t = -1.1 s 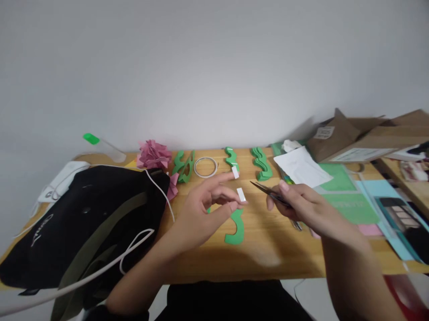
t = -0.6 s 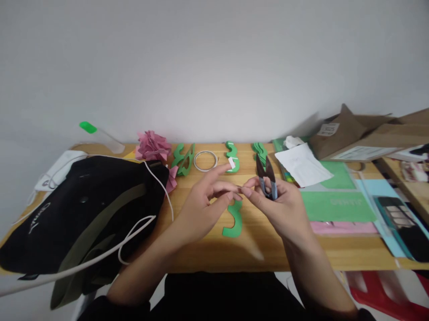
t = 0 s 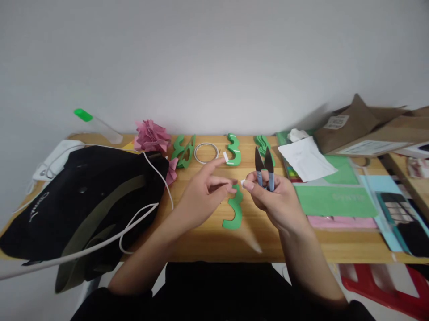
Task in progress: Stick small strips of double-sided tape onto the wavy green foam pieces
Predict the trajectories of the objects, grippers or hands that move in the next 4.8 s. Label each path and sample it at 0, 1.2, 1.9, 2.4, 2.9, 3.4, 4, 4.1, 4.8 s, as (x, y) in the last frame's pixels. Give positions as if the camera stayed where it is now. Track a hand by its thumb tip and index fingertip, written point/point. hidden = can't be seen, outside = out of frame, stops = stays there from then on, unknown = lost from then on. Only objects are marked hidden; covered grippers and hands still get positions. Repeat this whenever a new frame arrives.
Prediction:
black thread snips with blue handles: (265, 169) (261, 187) (250, 186) (247, 185) (244, 183) (247, 184) (252, 187) (251, 187) (249, 183)
small white tape piece: (225, 157) (220, 144) (219, 140) (214, 140) (212, 141) (209, 141) (211, 139) (212, 139) (215, 142)
thin white tape strip: (243, 184) (240, 177) (241, 171) (238, 167) (237, 168) (236, 165) (236, 166) stops
left hand: (235, 186)/(229, 161) (238, 177)/(225, 150) (241, 172)/(225, 146) (239, 167)/(219, 146) (237, 168)/(217, 147) (236, 166)/(214, 145) (235, 165)/(216, 143) (235, 165)/(216, 143) (240, 167)/(220, 146)
right hand: (242, 180)/(245, 187) (267, 177)/(245, 184) (256, 186)/(246, 204) (253, 184)/(245, 203) (250, 182)/(239, 200) (253, 182)/(243, 203) (258, 185)/(245, 206) (257, 186)/(244, 207) (255, 182)/(242, 201)

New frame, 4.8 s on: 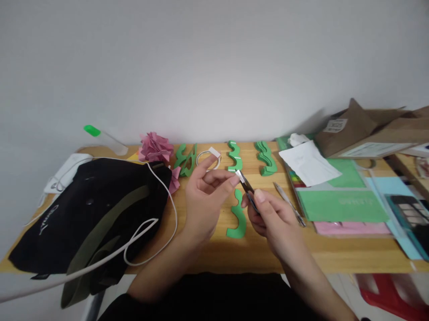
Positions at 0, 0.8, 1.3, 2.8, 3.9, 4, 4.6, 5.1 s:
black thread snips with blue handles: (249, 191) (248, 188) (249, 189) (255, 194) (269, 223) (264, 202) (263, 200) (261, 197)
small white tape piece: (214, 152) (214, 152) (213, 151) (211, 149) (212, 160) (218, 164) hidden hidden
thin white tape strip: (239, 176) (240, 177) (239, 178) (237, 184) (234, 200) (238, 205) (253, 200) hidden
left hand: (239, 176)/(220, 155) (239, 177)/(220, 155) (239, 178)/(220, 154) (235, 185)/(218, 151) (228, 187)/(218, 163) (232, 192)/(223, 167) (237, 239)/(238, 213) (236, 234)/(242, 216)
right hand: (255, 190)/(244, 209) (254, 191)/(246, 211) (252, 193)/(248, 213) (258, 196)/(258, 219) (249, 219)/(254, 223) (250, 208)/(249, 208) (254, 203)/(258, 209) (255, 199)/(257, 197)

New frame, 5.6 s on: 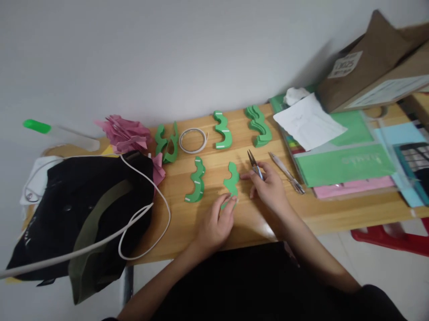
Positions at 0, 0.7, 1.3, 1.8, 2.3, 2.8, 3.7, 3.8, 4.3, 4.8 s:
black thread snips with blue handles: (256, 167) (249, 176) (242, 183) (245, 179) (239, 169) (234, 170) (237, 163) stops
wavy green foam piece: (232, 185) (227, 187) (226, 184) (224, 183) (224, 182) (224, 180) (224, 176) stops
small white tape piece: hidden hidden (239, 197) (240, 196) (243, 197) (244, 195) (245, 190) stops
left hand: (229, 211)/(238, 196) (219, 203)/(225, 191) (220, 201)/(233, 193) (225, 203)/(237, 191) (230, 202)/(239, 194) (233, 203)/(239, 193) (233, 198)/(240, 190) (233, 197)/(240, 188) stops
right hand: (247, 170)/(251, 166) (238, 185)/(245, 172) (234, 190)/(239, 172) (235, 185)/(241, 173) (231, 176)/(240, 180) (231, 175)/(236, 180) (228, 171)/(238, 174) stops

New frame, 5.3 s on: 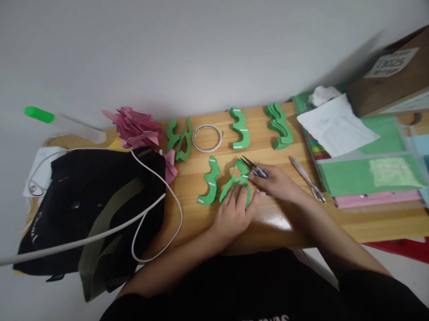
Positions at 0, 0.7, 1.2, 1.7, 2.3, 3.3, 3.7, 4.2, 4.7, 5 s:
black thread snips with blue handles: (255, 168) (253, 169) (252, 169) (251, 168) (250, 169) (249, 167) (252, 166) (251, 187) (276, 180) (287, 177)
small white tape piece: (263, 193) (262, 193) (262, 193) (260, 193) (260, 193) (259, 194) (259, 194) (258, 192) (257, 189) (257, 184)
right hand: (247, 176)/(255, 181) (246, 176)/(253, 181) (247, 177)/(252, 180) (247, 177)/(253, 180) (248, 178)/(253, 180) (243, 175)/(254, 181) (244, 171)/(255, 181) (256, 188)/(242, 179) (271, 181)/(257, 177) (276, 184)/(267, 188)

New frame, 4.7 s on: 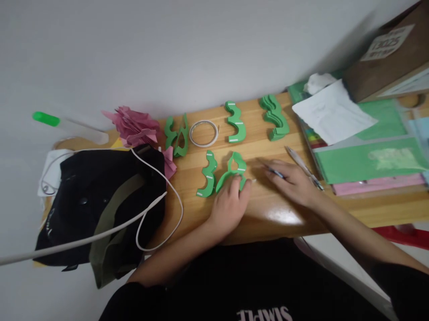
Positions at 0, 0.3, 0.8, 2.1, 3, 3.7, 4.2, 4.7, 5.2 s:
black thread snips with blue handles: (272, 169) (281, 166) (280, 178) (273, 180) (268, 185) (268, 185) (265, 185) (254, 187) (251, 186)
small white tape piece: (253, 180) (252, 174) (241, 175) (254, 221) stops
thin white tape strip: hidden hidden (262, 186) (257, 187) (253, 188) (252, 188) (250, 189) (242, 194) (240, 193)
left hand: (240, 189)/(248, 180) (244, 192)/(253, 175) (252, 209)/(246, 182) (252, 240)/(250, 218) stops
right hand: (266, 171)/(253, 169) (270, 173)/(263, 177) (268, 186)/(271, 196) (259, 187)/(261, 194) (256, 189)/(259, 196) (255, 189)/(261, 196) (253, 189)/(256, 195) (248, 192)/(251, 198) (246, 191)/(250, 197)

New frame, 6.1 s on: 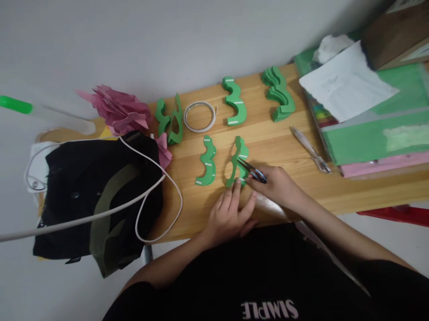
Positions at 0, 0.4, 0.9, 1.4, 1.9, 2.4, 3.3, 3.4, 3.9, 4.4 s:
black thread snips with blue handles: (253, 171) (251, 170) (262, 167) (265, 167) (274, 171) (284, 177) (332, 164) (350, 160) (318, 154) (315, 139)
small white tape piece: hidden hidden hidden hidden (260, 199) (247, 186) (281, 181) (289, 174) (274, 164) (267, 155)
left hand: (260, 220)/(255, 192) (261, 219)/(252, 192) (263, 220)/(252, 193) (261, 220)/(256, 193) (258, 218)/(255, 195) (246, 221)/(254, 189) (257, 182)/(262, 182) (255, 178)/(260, 173) (269, 168)/(271, 173) (265, 160)/(265, 164)
right hand: (248, 178)/(251, 184) (248, 178)/(252, 184) (255, 175)/(260, 181) (257, 173)/(260, 180) (262, 178)/(266, 186) (268, 188)/(261, 190) (284, 179)/(277, 183) (293, 175)/(283, 180) (287, 166)/(274, 172) (288, 147)/(271, 155)

